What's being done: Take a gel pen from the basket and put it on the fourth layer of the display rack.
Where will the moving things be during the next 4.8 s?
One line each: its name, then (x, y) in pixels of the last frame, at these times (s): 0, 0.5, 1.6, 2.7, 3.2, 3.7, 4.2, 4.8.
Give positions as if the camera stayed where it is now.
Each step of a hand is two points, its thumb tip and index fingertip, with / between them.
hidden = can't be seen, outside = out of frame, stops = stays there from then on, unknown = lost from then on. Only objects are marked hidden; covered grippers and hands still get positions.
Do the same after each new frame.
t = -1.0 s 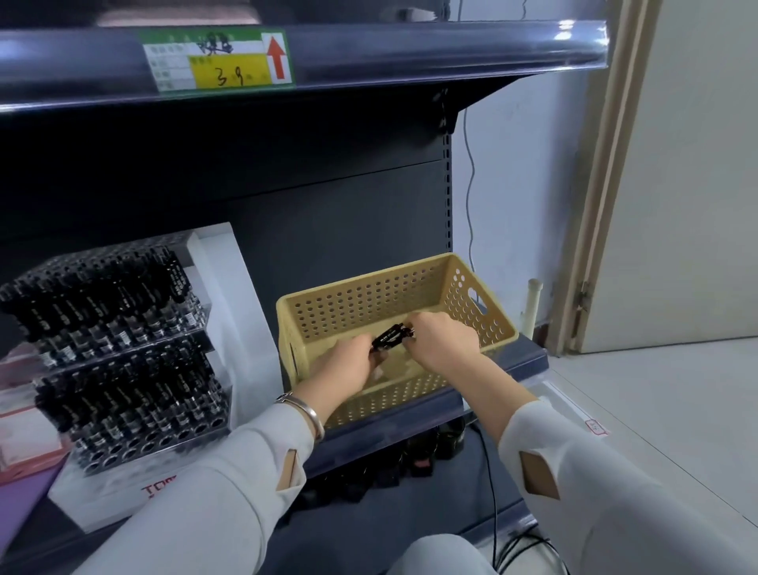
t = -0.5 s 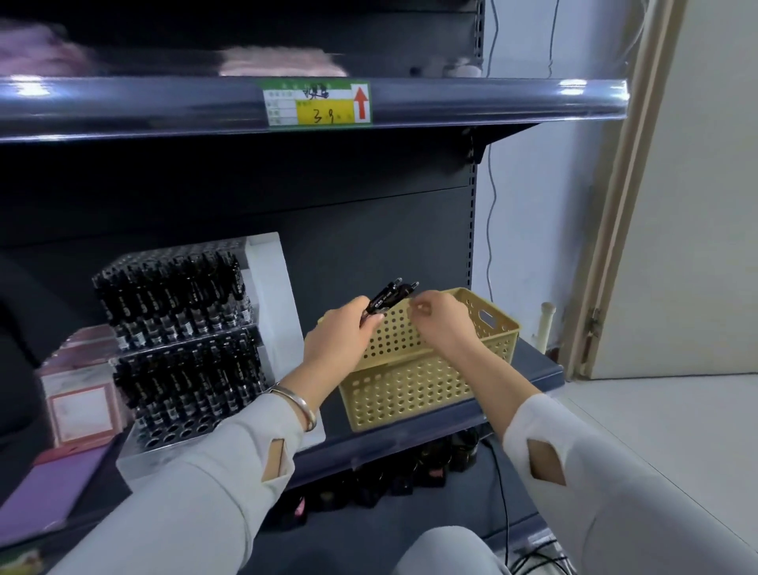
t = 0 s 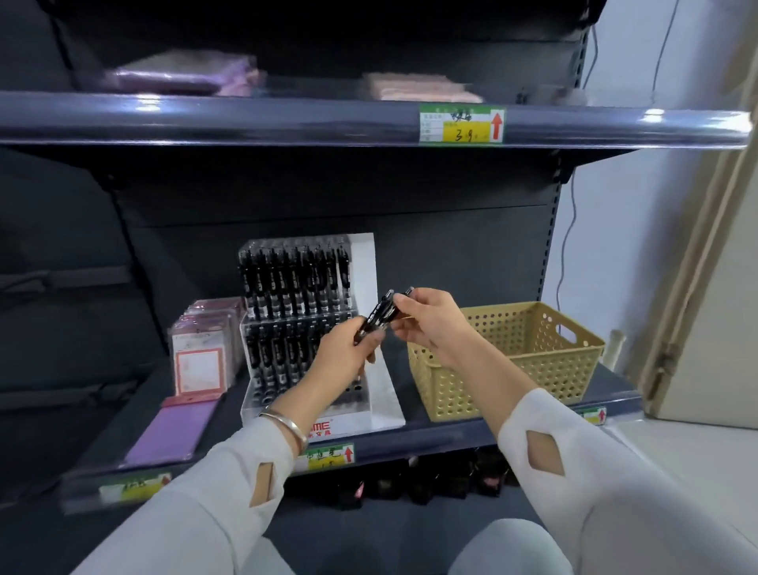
black gel pen: (380, 317) (307, 326) (298, 356) hidden hidden hidden hidden hidden
black gel pen: (373, 315) (280, 324) (271, 343) (275, 337) (274, 358) (283, 361) (298, 360) (311, 363)
left hand: (384, 328)/(377, 340) (296, 332)/(297, 335) (268, 348)/(274, 354) (265, 345)/(266, 335) (270, 358)/(275, 344) (272, 364)/(280, 352) (287, 344)/(279, 342) (302, 326)/(301, 316)
right hand: (394, 297)/(390, 307) (312, 293)/(312, 299) (290, 328)/(296, 324) (276, 303)/(279, 304) (260, 324)/(265, 326) (271, 329)/(281, 330) (292, 324)/(294, 325) (319, 323)/(317, 325)

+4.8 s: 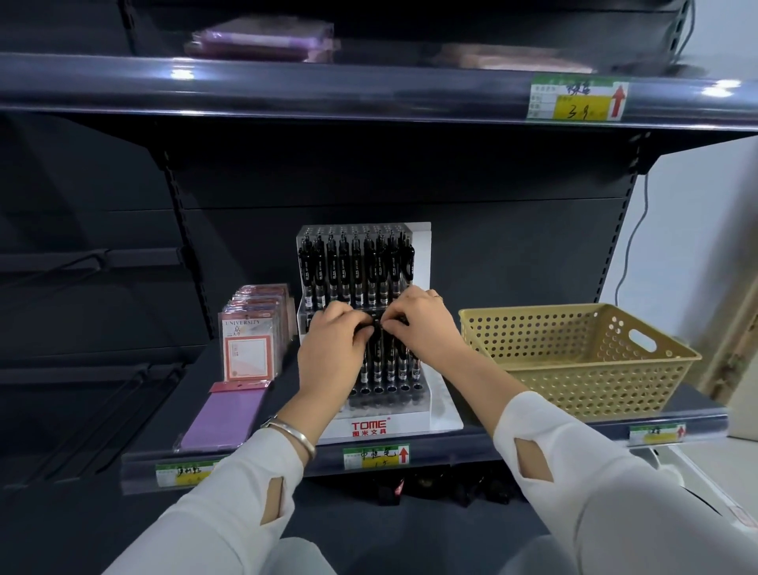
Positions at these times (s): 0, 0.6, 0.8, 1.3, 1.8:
left hand: (369, 319)/(366, 308) (385, 311)/(379, 309) (383, 312)/(379, 309) (400, 313)/(393, 312) (399, 314)/(393, 309)
right hand: (384, 317)/(381, 319) (400, 316)/(403, 319) (396, 313)/(407, 318) (406, 323)/(412, 326) (407, 322)/(415, 326)

